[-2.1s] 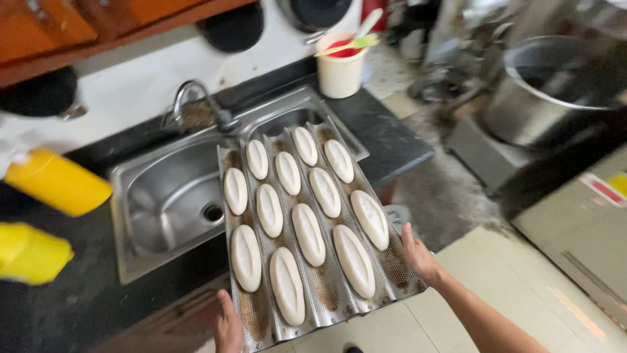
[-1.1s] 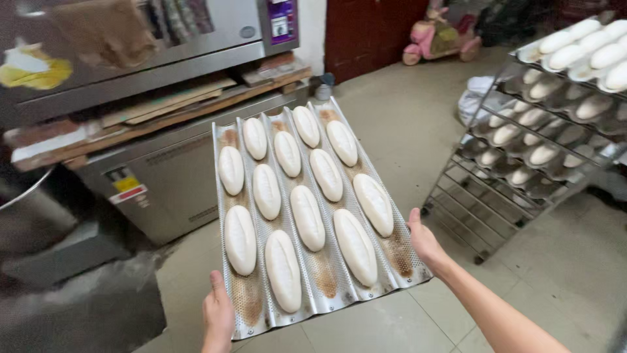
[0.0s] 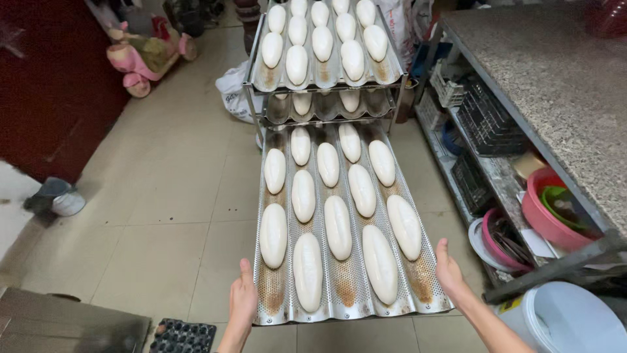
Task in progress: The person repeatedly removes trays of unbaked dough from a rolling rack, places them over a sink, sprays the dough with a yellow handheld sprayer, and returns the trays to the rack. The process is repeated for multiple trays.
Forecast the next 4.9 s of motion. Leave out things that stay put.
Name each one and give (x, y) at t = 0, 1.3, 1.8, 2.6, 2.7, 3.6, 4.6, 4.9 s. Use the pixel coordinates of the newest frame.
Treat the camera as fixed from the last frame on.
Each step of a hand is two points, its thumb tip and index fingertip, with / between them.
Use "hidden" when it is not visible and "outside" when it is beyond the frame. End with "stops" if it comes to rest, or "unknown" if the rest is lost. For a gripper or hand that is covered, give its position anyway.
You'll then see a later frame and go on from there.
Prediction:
perforated metal tray of dough loaves: (336, 216) (288, 129) (286, 127) (293, 113) stops
perforated metal tray of dough loaves: (303, 154) (303, 154) (303, 154) (303, 154) (303, 154) (297, 172) (377, 250) (497, 319)
left hand: (243, 260)/(261, 281) (229, 191)/(245, 194) (230, 174)/(240, 173) (237, 176)/(237, 180) (244, 173)/(242, 175) (228, 206)/(238, 219) (275, 249)/(286, 270) (351, 258)/(353, 278)
right hand: (443, 242)/(426, 253) (368, 175)/(357, 183) (366, 161)/(356, 163) (376, 168)/(369, 171) (368, 165)/(365, 168) (370, 190)/(365, 209) (496, 306)/(445, 305) outside

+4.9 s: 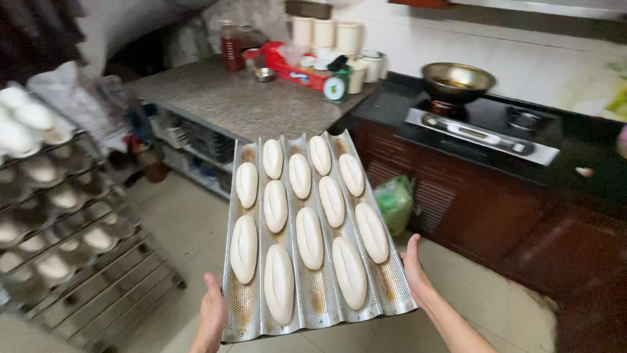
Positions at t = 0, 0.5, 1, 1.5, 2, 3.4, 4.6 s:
perforated metal tray of dough loaves: (309, 230) (453, 271) outside outside outside outside outside
left hand: (209, 279)/(225, 291) (345, 239)/(351, 252) (533, 333)/outside outside outside outside outside
right hand: (415, 238)/(382, 256) outside outside unknown

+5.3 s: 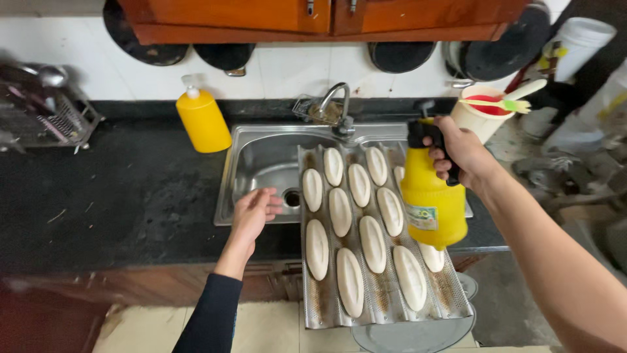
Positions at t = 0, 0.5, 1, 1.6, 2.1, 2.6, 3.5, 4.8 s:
yellow pump sprayer with black handle: (433, 194) (475, 229) (396, 255) (432, 345) outside (383, 349) (385, 189) (123, 166)
left hand: (265, 191)/(276, 191) (278, 205)/(288, 207) (270, 229)/(281, 229) (253, 287)/(267, 287) (253, 321)/(269, 320) (261, 281)/(276, 281) (246, 205)/(257, 204) (68, 204)/(83, 202)
right hand: (437, 117)/(429, 142) (475, 150)/(462, 176) (428, 181)/(411, 209) (457, 267)/(436, 296) (493, 350)/outside (413, 263)/(394, 310) (385, 123)/(378, 145) (97, 153)/(116, 156)

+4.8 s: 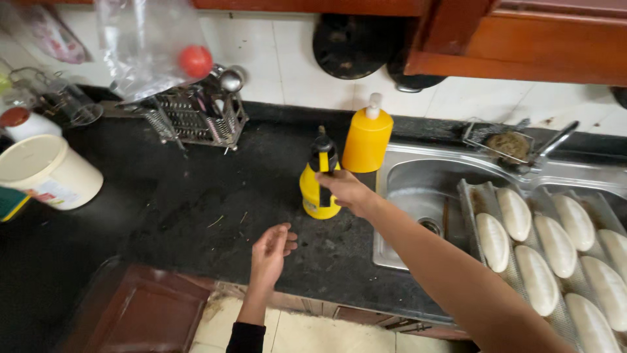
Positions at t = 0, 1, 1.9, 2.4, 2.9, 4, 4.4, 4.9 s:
perforated metal tray of dough loaves: (563, 270) (563, 270) (581, 338) outside hidden hidden hidden hidden
yellow pump sprayer with black handle: (320, 186) (391, 197) (391, 197) hidden hidden hidden hidden hidden
left hand: (284, 229)/(291, 227) (500, 301)/(486, 294) (473, 338)/(448, 343) outside outside unknown
right hand: (318, 176)/(322, 176) outside outside outside unknown

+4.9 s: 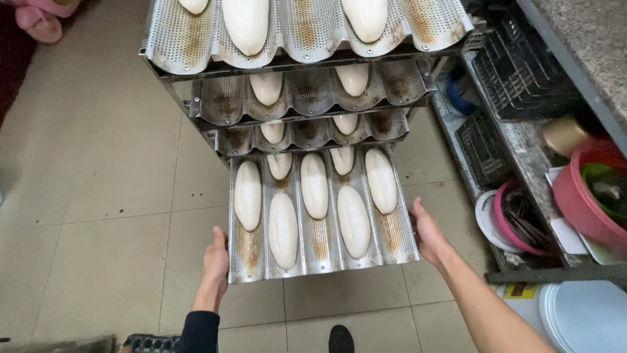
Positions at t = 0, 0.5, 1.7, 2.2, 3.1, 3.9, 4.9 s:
perforated metal tray of dough loaves: (315, 196) (323, 171) (331, 111) (331, 111) (331, 111) (331, 111) hidden
perforated metal tray of dough loaves: (315, 161) (315, 161) (315, 161) (321, 152) (331, 216) outside hidden
left hand: (216, 228)/(236, 233) (235, 218)/(251, 218) (241, 164)/(242, 165) (241, 175)/(250, 179) (242, 253)/(259, 259) (346, 326)/(347, 323) unknown
right hand: (416, 201)/(396, 208) (405, 196)/(390, 198) (406, 146)/(392, 150) (400, 147)/(390, 160) (433, 228)/(420, 243) outside unknown

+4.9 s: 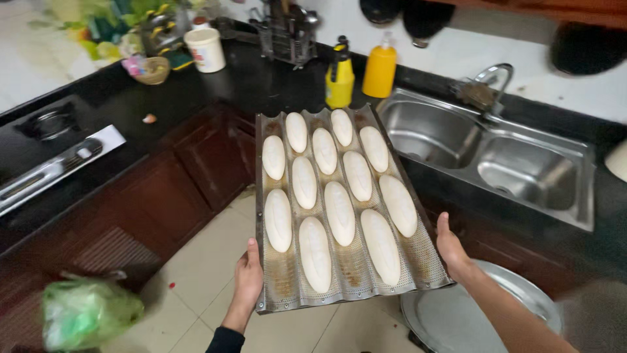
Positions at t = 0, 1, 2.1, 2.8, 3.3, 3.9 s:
perforated metal tray of dough loaves: (339, 206) (461, 215) (455, 172) stops
yellow pump sprayer with black handle: (339, 78) (339, 78) (339, 78) (322, 90) (319, 96) (322, 89)
left hand: (251, 241)/(263, 251) (385, 195)/(384, 206) (325, 111)/(326, 113) (301, 54)/(305, 55) (349, 56)/(342, 62) (353, 28)/(340, 41)
right hand: (445, 216)/(433, 229) (559, 274)/(522, 278) (410, 99)/(405, 110) (323, 75)/(325, 87) (327, 89)/(328, 98) (325, 89)/(329, 100)

